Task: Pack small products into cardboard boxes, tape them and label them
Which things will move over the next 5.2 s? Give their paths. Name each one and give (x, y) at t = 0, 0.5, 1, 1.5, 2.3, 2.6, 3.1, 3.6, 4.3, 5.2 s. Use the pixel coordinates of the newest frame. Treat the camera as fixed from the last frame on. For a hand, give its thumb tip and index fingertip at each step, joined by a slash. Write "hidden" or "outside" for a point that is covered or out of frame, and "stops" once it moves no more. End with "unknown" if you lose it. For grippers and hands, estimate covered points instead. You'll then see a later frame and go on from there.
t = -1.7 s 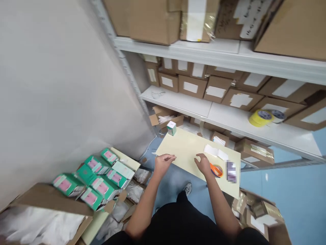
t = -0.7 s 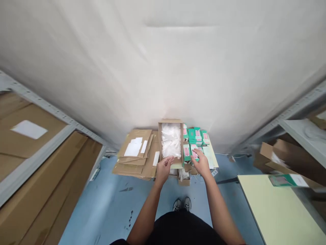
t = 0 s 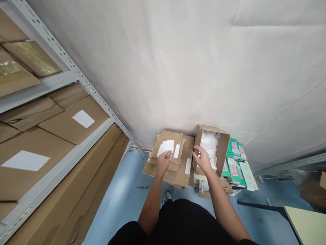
small cardboard box with white labels: (168, 148) (168, 148) (164, 148) (165, 139) (264, 189) outside outside outside outside outside
left hand: (172, 155)/(172, 151) (158, 150)/(157, 143) unknown
right hand: (194, 152)/(192, 147) (171, 153)/(172, 147) (168, 156)/(172, 148) (177, 149)/(178, 143) outside/(305, 227) outside outside outside outside outside

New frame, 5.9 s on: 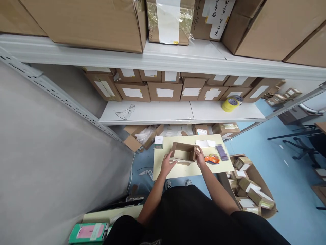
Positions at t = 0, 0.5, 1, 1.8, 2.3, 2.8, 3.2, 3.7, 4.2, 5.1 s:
small cardboard box with white labels: (183, 153) (183, 156) (185, 154) (185, 156) (185, 157) (189, 158) (191, 159) (191, 158) (191, 158) (194, 161)
orange and blue tape dispenser: (212, 159) (212, 159) (212, 159) (212, 159) (212, 159) (212, 159) (209, 157) (208, 157) (208, 153) (196, 156)
left hand: (176, 161)/(172, 152) (174, 158)/(170, 149) (178, 153)/(177, 145) (177, 156)/(178, 151) (182, 159)/(179, 151) (186, 160)/(181, 153) (189, 160)/(183, 154) (189, 161)/(183, 154) (189, 160)/(183, 154) (194, 152)/(190, 147)
right hand: (195, 150)/(195, 146) (196, 156)/(194, 156) (195, 158)/(199, 148) (196, 158)/(196, 148) (197, 161)/(195, 152) (205, 162)/(204, 151) (214, 166)/(211, 157) (211, 163)/(209, 159) (212, 160)/(210, 153) (201, 160)/(198, 155)

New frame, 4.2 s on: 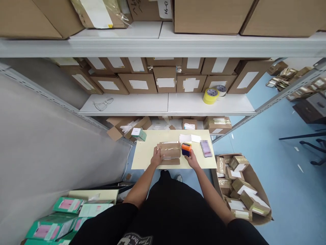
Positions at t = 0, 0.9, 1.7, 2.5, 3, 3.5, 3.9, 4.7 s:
orange and blue tape dispenser: (186, 149) (173, 151) (171, 150) (172, 150) (170, 150) (170, 150) (169, 150) (192, 150)
left hand: (164, 154)/(161, 148) (165, 146)/(164, 141) (164, 141)/(163, 141) (153, 148)/(152, 149) (155, 149)/(153, 152) (159, 151)/(157, 154) (158, 149)/(159, 150) (159, 149)/(157, 148)
right hand: (185, 155)/(186, 148) (172, 155)/(172, 149) (171, 155)/(170, 150) (171, 150)/(175, 149) (169, 150)/(173, 149) (169, 150)/(173, 149) (167, 150)/(173, 148) (189, 150)/(194, 148)

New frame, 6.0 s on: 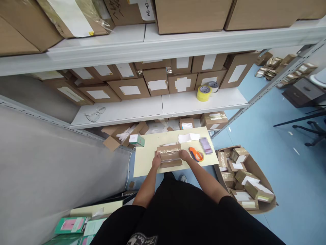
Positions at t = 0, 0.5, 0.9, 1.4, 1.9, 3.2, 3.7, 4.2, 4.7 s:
small cardboard box with white labels: (170, 155) (166, 151) (166, 151) (166, 144) (167, 145) (169, 149) (163, 159) (139, 216) outside
left hand: (160, 152)/(158, 151) (153, 151)/(153, 151) (161, 155)/(157, 152) (160, 158)/(157, 152) (157, 151)/(157, 146) (162, 157)/(164, 156) (161, 174)/(162, 172) (147, 230)/(147, 228) outside
right hand: (178, 152)/(180, 153) (177, 146)/(178, 148) (179, 154)/(178, 150) (182, 155)/(179, 147) (180, 151)/(177, 142) (177, 155)/(176, 140) (169, 152)/(166, 146) (142, 197)/(134, 192) outside

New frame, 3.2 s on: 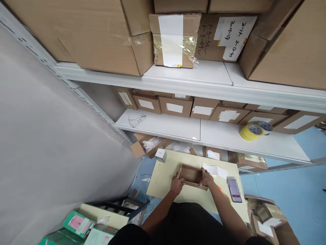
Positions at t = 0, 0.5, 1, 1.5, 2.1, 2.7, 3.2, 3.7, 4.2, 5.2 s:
small cardboard box with white labels: (192, 176) (187, 190) outside outside outside outside outside outside outside (198, 210)
left hand: (183, 183)/(185, 183) (180, 206)/(182, 205) outside outside outside outside outside outside outside (185, 227)/(188, 224)
right hand: (200, 188)/(201, 168) (195, 183)/(192, 174) (160, 234)/(152, 222) outside outside outside outside outside outside (210, 204)/(206, 194)

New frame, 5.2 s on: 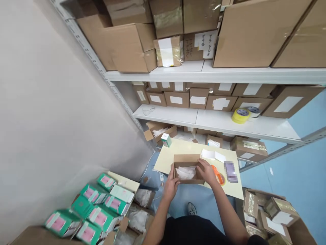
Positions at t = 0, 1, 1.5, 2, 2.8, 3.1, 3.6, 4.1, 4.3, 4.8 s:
small cardboard box with white labels: (188, 169) (179, 158) (179, 158) (179, 158) (181, 159) (182, 158) (184, 162) (156, 194) (141, 211) outside
small green and white product box: (166, 140) (166, 140) (163, 138) (160, 137) (182, 160) (182, 157) (184, 164) (157, 195) (142, 212) outside
bunch of white packing material: (186, 173) (165, 150) (165, 150) (165, 150) hidden hidden hidden hidden hidden hidden
left hand: (178, 182)/(181, 181) (165, 150)/(167, 146) (162, 139)/(161, 135) (157, 136)/(156, 132) (174, 153)/(174, 150) (177, 168)/(178, 161) (179, 174)/(180, 174) unknown
right hand: (198, 166)/(196, 160) (174, 144)/(176, 142) (164, 135)/(165, 135) (169, 139)/(173, 138) (193, 156)/(200, 152) (190, 158)/(195, 152) (195, 167)/(196, 157) (171, 176)/(168, 167) (146, 193)/(143, 184) outside

